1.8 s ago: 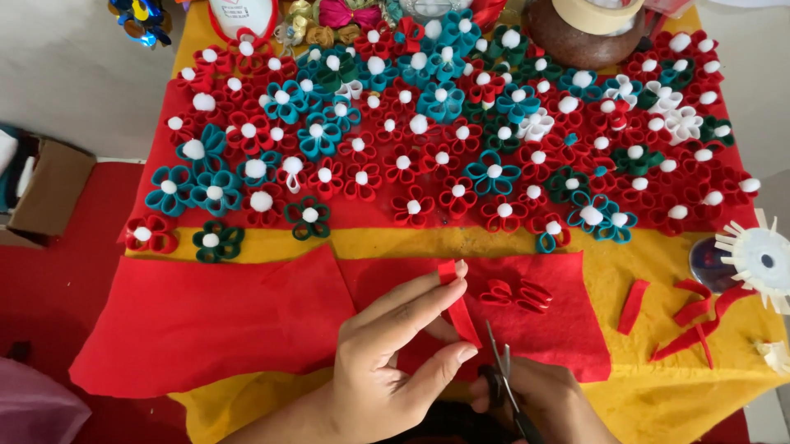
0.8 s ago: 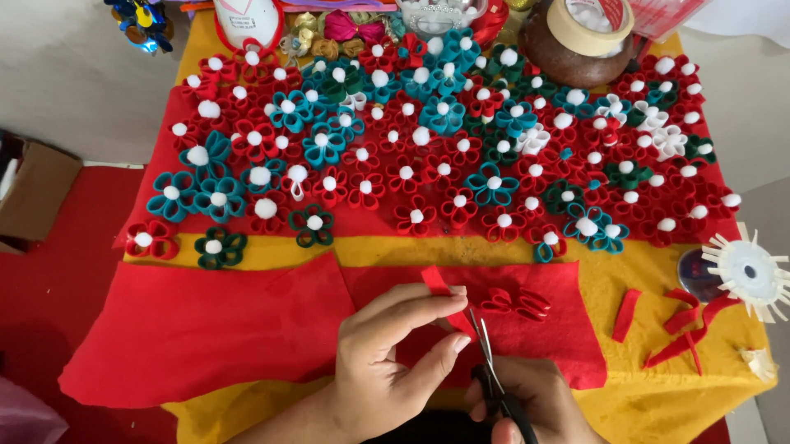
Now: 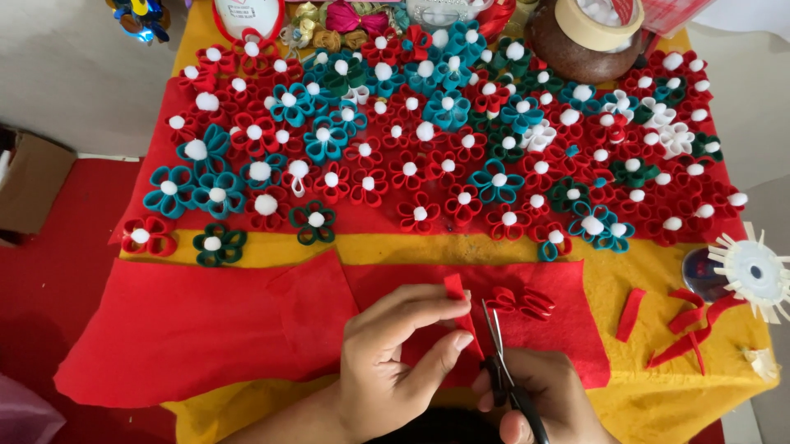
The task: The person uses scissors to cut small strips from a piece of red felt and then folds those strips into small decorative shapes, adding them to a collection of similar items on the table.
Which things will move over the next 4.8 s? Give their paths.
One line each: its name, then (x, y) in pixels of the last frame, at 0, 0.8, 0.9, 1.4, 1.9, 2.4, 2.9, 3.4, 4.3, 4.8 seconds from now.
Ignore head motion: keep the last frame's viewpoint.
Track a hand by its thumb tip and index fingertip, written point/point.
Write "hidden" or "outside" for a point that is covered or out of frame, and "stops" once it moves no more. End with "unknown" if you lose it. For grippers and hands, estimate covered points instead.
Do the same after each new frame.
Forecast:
black-handled scissors: (505, 372) (510, 369) (511, 366) (510, 367) (516, 364) (556, 356) (532, 356) (526, 361) stops
red felt strip for a petal: (462, 308) (487, 327) (488, 325) (488, 316) (486, 310) (487, 309) (482, 325) (486, 322) stops
left hand: (467, 334)/(464, 304) (491, 349)/(481, 301) (493, 350)/(481, 302) (493, 346)/(478, 295) (497, 344)/(477, 284) (490, 332)/(494, 319) (493, 335)/(484, 329) (495, 341)/(495, 328) stops
right hand: (515, 422)/(482, 398) (497, 428)/(524, 394) (495, 429)/(524, 394) (487, 423)/(536, 394) (486, 417)/(542, 389) (538, 421)/(554, 382) (481, 406)/(546, 357) (478, 410)/(544, 363) (475, 406)/(549, 378) (478, 388)/(555, 383)

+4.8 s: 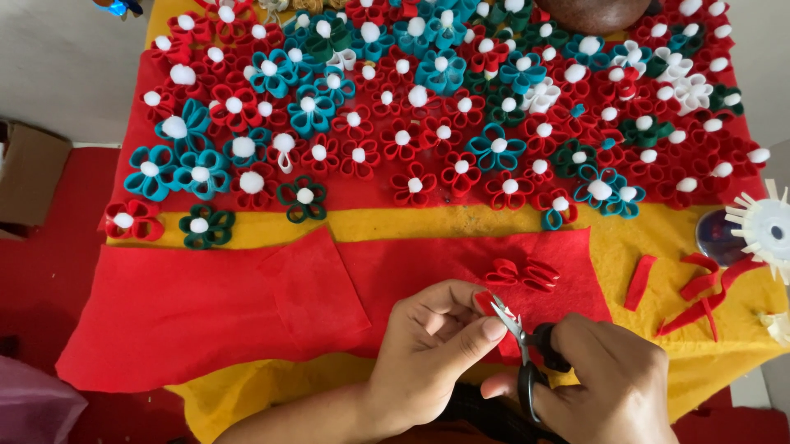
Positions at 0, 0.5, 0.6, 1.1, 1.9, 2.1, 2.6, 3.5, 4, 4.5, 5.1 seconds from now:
black-handled scissors: (527, 353) (584, 335) (594, 338) (682, 303) (637, 293) (643, 289) stops
red felt strip for a petal: (488, 305) (491, 305) (491, 304) (426, 310) (468, 310) (474, 320) (490, 328) (491, 332) (507, 333) (508, 328) (521, 332)
left hand: (501, 325)/(496, 317) (497, 320)/(490, 314) (496, 320)/(488, 312) (426, 301)/(404, 296) (480, 352)/(477, 282) (440, 318)/(480, 275) (507, 398)/(491, 329) (482, 344)/(488, 314) (483, 340)/(491, 313) (497, 338)/(488, 295) (507, 340)/(512, 328)
right hand: (482, 377)/(563, 370) (527, 372)/(596, 363) (533, 378)/(597, 369) (674, 356)/(709, 311) (670, 312)/(688, 302) (583, 368)/(581, 343) (501, 348)/(500, 329) (506, 343)/(512, 331) (504, 335)/(514, 316) (524, 333)/(526, 322) (524, 336)/(521, 320)

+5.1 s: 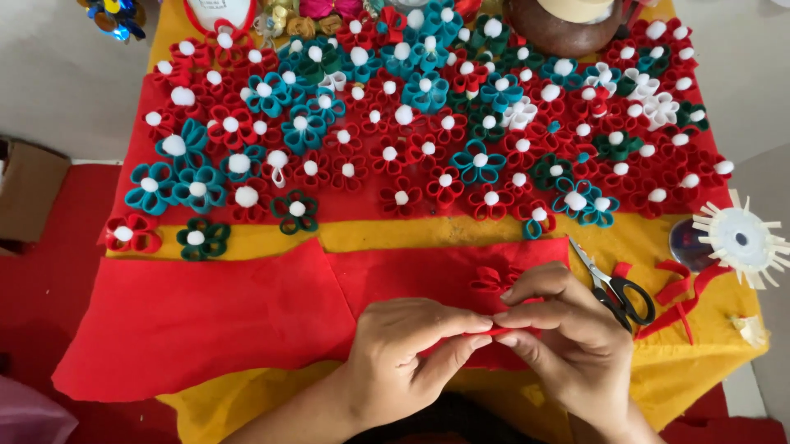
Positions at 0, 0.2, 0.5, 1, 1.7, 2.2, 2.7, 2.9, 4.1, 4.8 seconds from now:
black-handled scissors: (610, 289) (610, 289) (610, 289) (610, 289) (610, 289) (610, 289) (610, 289) (610, 289) (609, 290) (544, 366)
red felt strip for a petal: (496, 332) (496, 336) (485, 330) (468, 315) (456, 306) (487, 318) (487, 321) (484, 315) (455, 315) (463, 312)
small strip of cream tape: hidden hidden hidden hidden hidden hidden (519, 322) (517, 326) (495, 320) (500, 316)
left hand: (482, 339)/(486, 326) (484, 344)/(488, 323) (490, 340)/(484, 326) (475, 319)/(475, 313) (465, 310)/(465, 305) (489, 319)/(491, 313) (491, 325)/(494, 318) (488, 321)/(496, 305) (480, 321)/(473, 319) (483, 318)/(479, 308)
right hand: (500, 336)/(498, 321) (501, 337)/(497, 324) (496, 332)/(494, 324) (782, 176)/(766, 193) (747, 190)/(750, 198) (559, 344)/(558, 321) (521, 338)/(530, 321) (520, 344)/(532, 328) (613, 315)/(626, 300) (525, 401)/(540, 360)

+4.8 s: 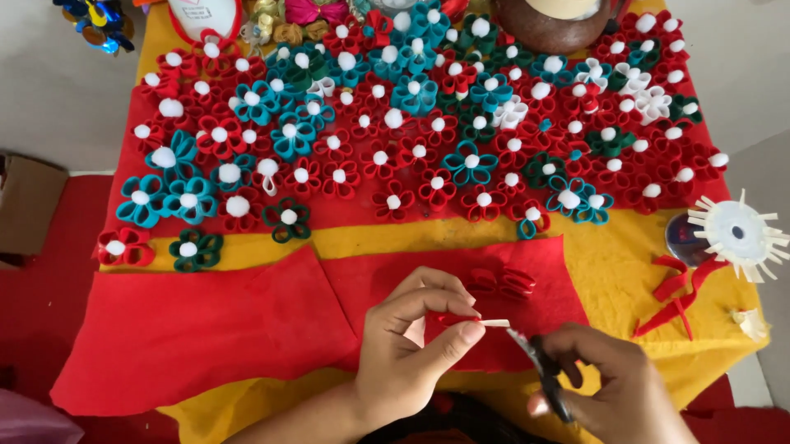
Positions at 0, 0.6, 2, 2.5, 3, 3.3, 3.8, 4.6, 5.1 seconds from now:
black-handled scissors: (543, 370) (526, 375) (622, 312) stops
red felt strip for a petal: (458, 321) (471, 330) (484, 350) (490, 342) (494, 346) (498, 342) (497, 350) (479, 349) (483, 350)
small strip of cream tape: (495, 323) (512, 327) (587, 261) stops
left hand: (478, 326)/(473, 316) (494, 332)/(488, 327) (504, 361)/(488, 336) (500, 350)/(489, 336) (499, 351)/(490, 340) (494, 346)/(495, 337) (490, 344)/(493, 342) (489, 348)/(486, 342) (493, 348)/(488, 347)
right hand: (526, 405)/(539, 363) (512, 418)/(527, 392) (510, 365)/(500, 348) (513, 349)/(521, 333) (512, 350)/(509, 327) (510, 353)/(508, 326) (502, 361)/(509, 349) (512, 365)/(523, 350) (505, 358)/(510, 338)

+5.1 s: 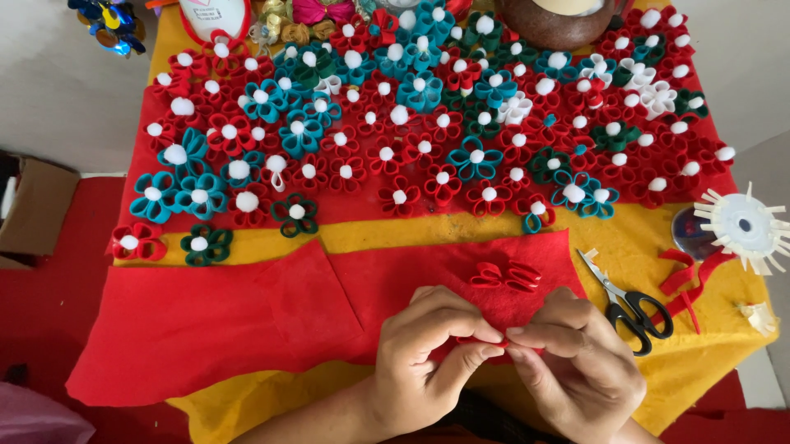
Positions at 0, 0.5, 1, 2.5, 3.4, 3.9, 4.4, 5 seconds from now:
red felt strip for a petal: (489, 343) (487, 349) (491, 355) (469, 313) (471, 320) (472, 319) (468, 317) (548, 268)
left hand: (499, 339)/(494, 339) (502, 356)/(475, 344) (510, 364)/(483, 357) (464, 326)/(456, 319) (472, 331)/(464, 323) (474, 333)/(465, 319) (467, 328)/(462, 317) (473, 322)/(463, 306)
right hand: (511, 351)/(516, 331) (516, 361)/(512, 347) (511, 364)/(506, 359) (517, 335)/(540, 315) (478, 324)/(477, 316) (472, 330)/(473, 320) (473, 329)/(475, 324) (566, 271)/(560, 264)

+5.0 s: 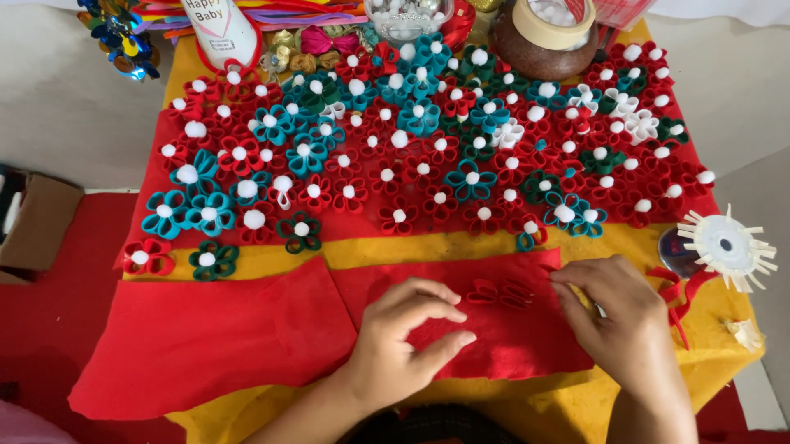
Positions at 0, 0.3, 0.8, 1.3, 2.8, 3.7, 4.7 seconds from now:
red felt strip for a petal: (543, 282) (524, 285) (516, 284) (520, 289) (510, 294) (512, 298) (526, 312)
cluster of red felt loops: (500, 292) (500, 292) (495, 295) (491, 295) (484, 287) (500, 288) (505, 289)
left hand: (472, 334)/(462, 318) (477, 315)/(490, 289) (480, 308)/(470, 275) (473, 305)/(469, 292) (455, 307)/(466, 295) (469, 303)/(480, 302) (481, 313)/(483, 301)
right hand: (560, 285)/(554, 279) (526, 275)/(517, 272) (529, 277)/(519, 276) (549, 283)/(541, 284) (494, 286)/(501, 279) (523, 307)/(520, 300) (535, 329)/(549, 317)

